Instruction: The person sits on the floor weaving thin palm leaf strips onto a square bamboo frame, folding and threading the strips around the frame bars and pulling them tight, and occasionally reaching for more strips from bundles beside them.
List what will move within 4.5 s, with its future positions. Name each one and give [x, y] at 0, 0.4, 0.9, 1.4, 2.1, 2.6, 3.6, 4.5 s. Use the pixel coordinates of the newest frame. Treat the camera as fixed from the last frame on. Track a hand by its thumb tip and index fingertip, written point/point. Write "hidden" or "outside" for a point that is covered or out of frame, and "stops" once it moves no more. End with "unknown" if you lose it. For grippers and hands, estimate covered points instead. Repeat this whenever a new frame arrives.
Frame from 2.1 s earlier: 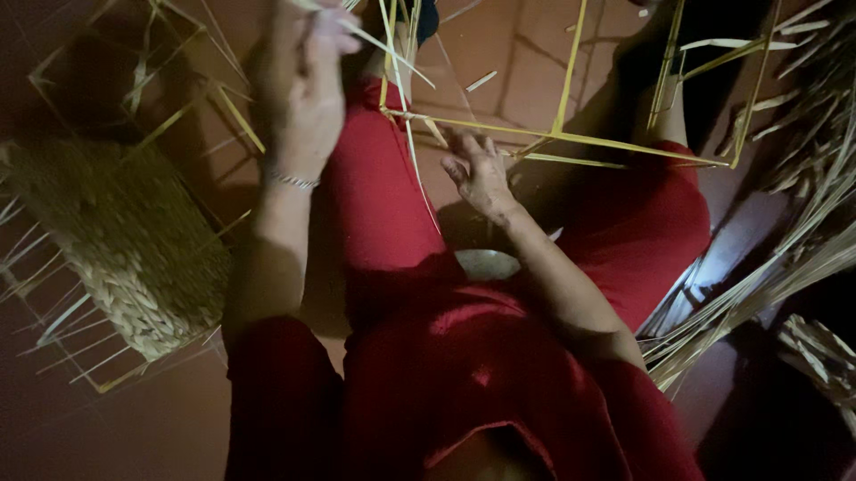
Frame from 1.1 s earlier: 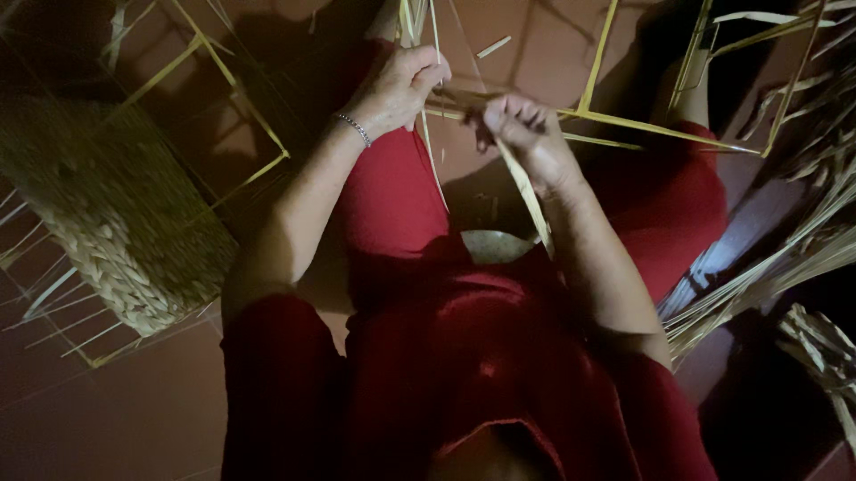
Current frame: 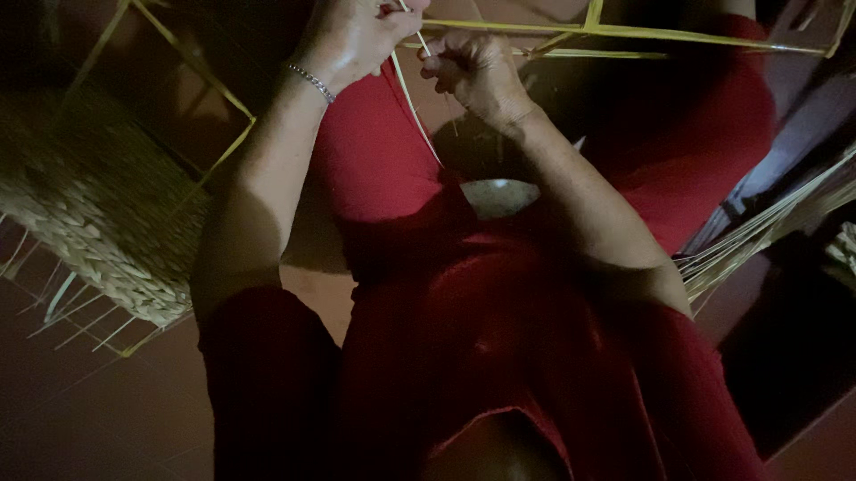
yellow box-shaped frame: [593, 16] [597, 6] outside outside outside outside outside outside
flat dried palm strip: [439, 56] [442, 49] [416, 47] [419, 34] [468, 8] outside outside [453, 29]
thin pale reed: [419, 37] [421, 36] outside outside outside outside hidden outside
left hand: [415, 14]/[412, 23] [419, 12]/[413, 15] outside outside [415, 3]/outside outside outside [397, 13]/outside
right hand: [428, 61]/[424, 58] [432, 56]/[435, 59] [417, 62]/[422, 51] [401, 50]/[400, 56] [476, 24]/[480, 21] outside outside [460, 68]/[470, 50]

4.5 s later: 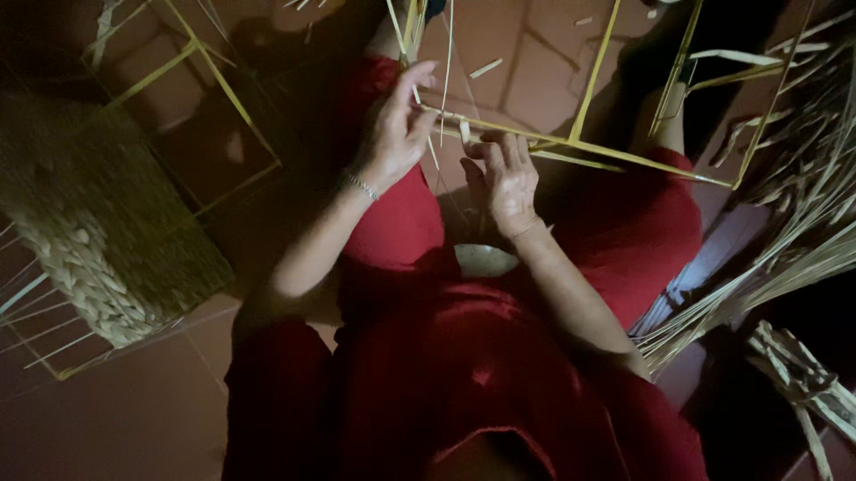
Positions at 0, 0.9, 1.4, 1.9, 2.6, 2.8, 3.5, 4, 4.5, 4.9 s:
yellow box-shaped frame: [597, 64] [570, 125] [569, 121] [574, 104] [579, 106] [593, 136] [596, 110] [682, 105] stops
flat dried palm strip: [467, 134] [470, 185] [466, 188] [462, 144] [481, 169] [512, 187] [587, 213] stops
thin pale reed: [447, 67] [517, 15] stops
tied bundle of thin reeds: [742, 283] [742, 283] [742, 283] [742, 283] [742, 283] [742, 283] [752, 340] [761, 309] [669, 287] [684, 286]
left hand: [428, 115]/[432, 74] [459, 207]/[459, 203] [446, 194]/[442, 197] [415, 195]/[414, 206] [464, 221]/[448, 225] [429, 154]/[444, 133] [427, 129]/[432, 127] [511, 149]/[519, 141] [624, 179]/[635, 176] [592, 114]/[601, 121]
right hand: [468, 162]/[479, 151] [470, 206]/[477, 196] [472, 206]/[487, 200] [509, 177]/[516, 173] [473, 207]/[474, 211] [489, 223]/[493, 222] [724, 295]/[747, 300] [693, 290]/[685, 283] [626, 288]/[623, 278] [687, 292]/[688, 282]

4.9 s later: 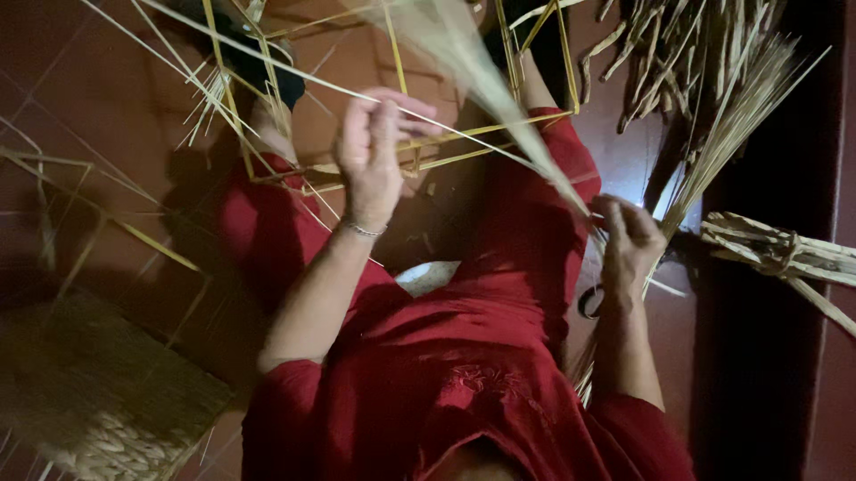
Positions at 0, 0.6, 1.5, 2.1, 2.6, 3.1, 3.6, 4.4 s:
tied bundle of thin reeds: [575, 200] [497, 184] [625, 147] [529, 169] [569, 174] [700, 162] [611, 162] [611, 162]
pair of thin pale reeds: [381, 103] [352, 115] [327, 181] [432, 87] [274, 33] [90, 97] [407, 143] [420, 105]
left hand: [384, 99]/[401, 100] [355, 119]/[371, 118] [283, 134]/[291, 131] [447, 85]/[447, 65] [292, 34]/[311, 36] [21, 91]/[63, 83] [376, 143]/[391, 128] [307, 117]/[313, 95]
right hand: [609, 205]/[607, 196] [507, 195]/[509, 189] [619, 166]/[618, 153] [542, 182]/[544, 171] [574, 185]/[576, 175] [690, 163]/[693, 159] [484, 157]/[472, 123] [577, 94]/[564, 88]

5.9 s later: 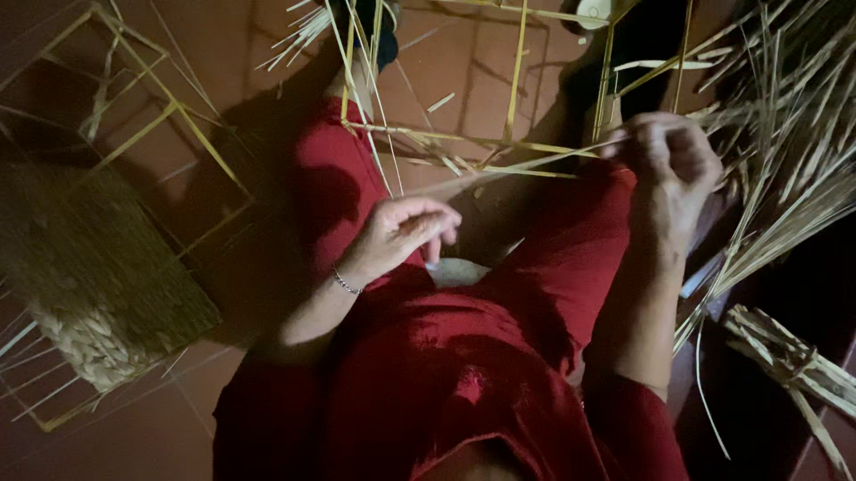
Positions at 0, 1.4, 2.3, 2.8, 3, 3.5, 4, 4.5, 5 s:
yellow box-shaped frame: [518, 60] [518, 82] [518, 92] [519, 113] [519, 119] [531, 154] [516, 135] [516, 121] [516, 115]
flat dried palm strip: [439, 152] [420, 147] [429, 164] [473, 163] [477, 157] [505, 144] [431, 126] [417, 166] [408, 159]
pair of thin pale reeds: [575, 152] [405, 56] [403, 96] [405, 107] [407, 111] [412, 153] [409, 132] [410, 128] [405, 113]
left hand: [443, 215]/[453, 213] [388, 20]/[391, 33] [406, 104]/[405, 115] [410, 115]/[411, 120] [409, 119]/[408, 121] [405, 135]/[391, 146] [418, 143]/[425, 133] [416, 137]/[416, 138] [415, 139]/[412, 141]
right hand: [648, 124]/[638, 123] [428, 187]/[423, 164] [431, 170]/[436, 166] [448, 156]/[444, 148] [447, 149]/[445, 147] [453, 133]/[444, 133] [436, 117]/[437, 100] [413, 165]/[411, 165] [414, 169]/[419, 172]

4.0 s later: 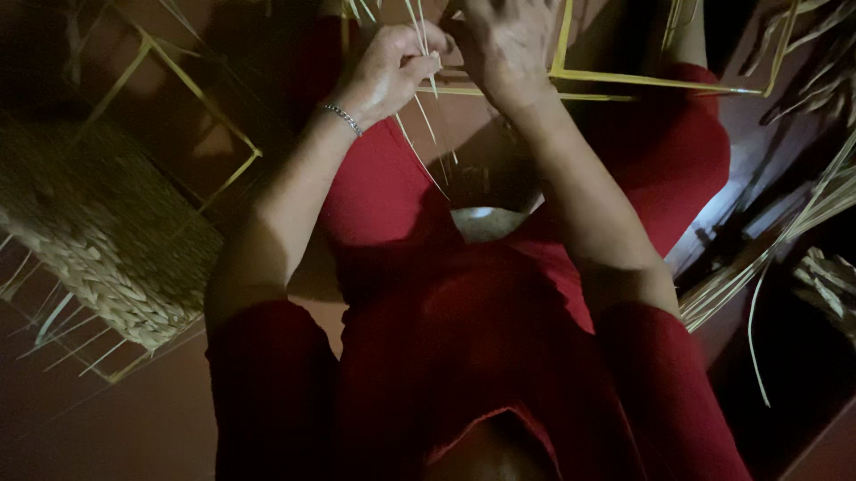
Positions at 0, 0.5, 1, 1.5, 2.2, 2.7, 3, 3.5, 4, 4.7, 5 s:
yellow box-shaped frame: [563, 37] [564, 17] [564, 9] [573, 2] outside outside outside outside outside outside outside
flat dried palm strip: [452, 40] [436, 92] [425, 84] [429, 88] [459, 80] [463, 33] [505, 32] [478, 73] [469, 83] [511, 99] [528, 23]
pair of thin pale reeds: [424, 47] [424, 41] [417, 21] [412, 19] [415, 21] [423, 22] [424, 17] [441, 21] [431, 22] [431, 19] [436, 14]
left hand: [436, 61]/[444, 47] [433, 53]/[433, 54] [433, 57]/[429, 58] [433, 58]/[434, 39] [434, 78]/[446, 39] [439, 68]/[447, 29] [443, 66]/[446, 35] [436, 65]/[452, 70] [442, 75]/[446, 58] [437, 63]/[452, 29] [440, 68]/[454, 42]
right hand: [458, 24]/outside [431, 90]/[429, 90] [433, 95]/[439, 100] [418, 93]/[424, 98] [462, 97]/[477, 76] [470, 32]/[469, 14] [460, 31]/[465, 22] [497, 59]/[500, 57] [481, 104]/[487, 98] [485, 91]/[494, 81] [478, 18]/[500, 9]

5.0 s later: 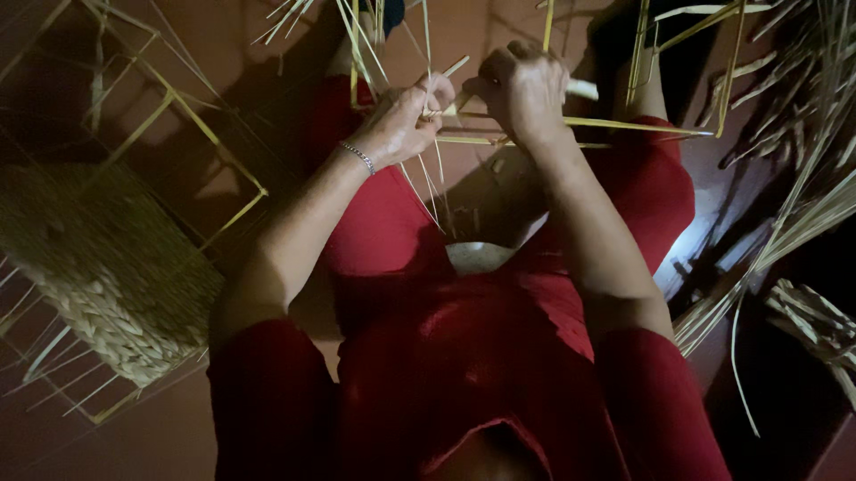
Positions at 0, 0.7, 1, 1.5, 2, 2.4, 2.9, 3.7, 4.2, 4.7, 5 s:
yellow box-shaped frame: [546, 56] [546, 58] [545, 65] [551, 78] [554, 54] [573, 24] [576, 53] [557, 46] stops
flat dried palm strip: [508, 86] [456, 126] [449, 129] [463, 147] [482, 152] stops
tied bundle of thin reeds: [756, 259] [756, 259] [756, 259] [756, 259] [773, 298] [784, 271] [620, 201] [508, 177] [518, 168] [594, 209] [681, 262]
pair of thin pale reeds: [429, 77] [434, 92] [417, 91] [407, 91] [379, 81] [377, 73] [405, 91] [450, 198] stops
left hand: [433, 121]/[446, 100] [441, 120]/[447, 122] [408, 100]/[408, 82] [436, 128]/[450, 128] [417, 128]/[418, 132] [421, 127]/[429, 122] [459, 133]/[459, 125] [460, 95]/[455, 101] [453, 90]/[445, 100] [432, 60]/[427, 64] [427, 62]/[424, 67]
right hand: [466, 81]/[484, 74] [459, 146]/[467, 130] [441, 135]/[442, 130] [464, 169]/[463, 156] [755, 243]/[768, 241] [782, 234]/[784, 247] [600, 205]/[598, 201] [511, 188]/[511, 188] [522, 179]/[523, 182] [605, 224]/[606, 222] [688, 281]/[687, 280]

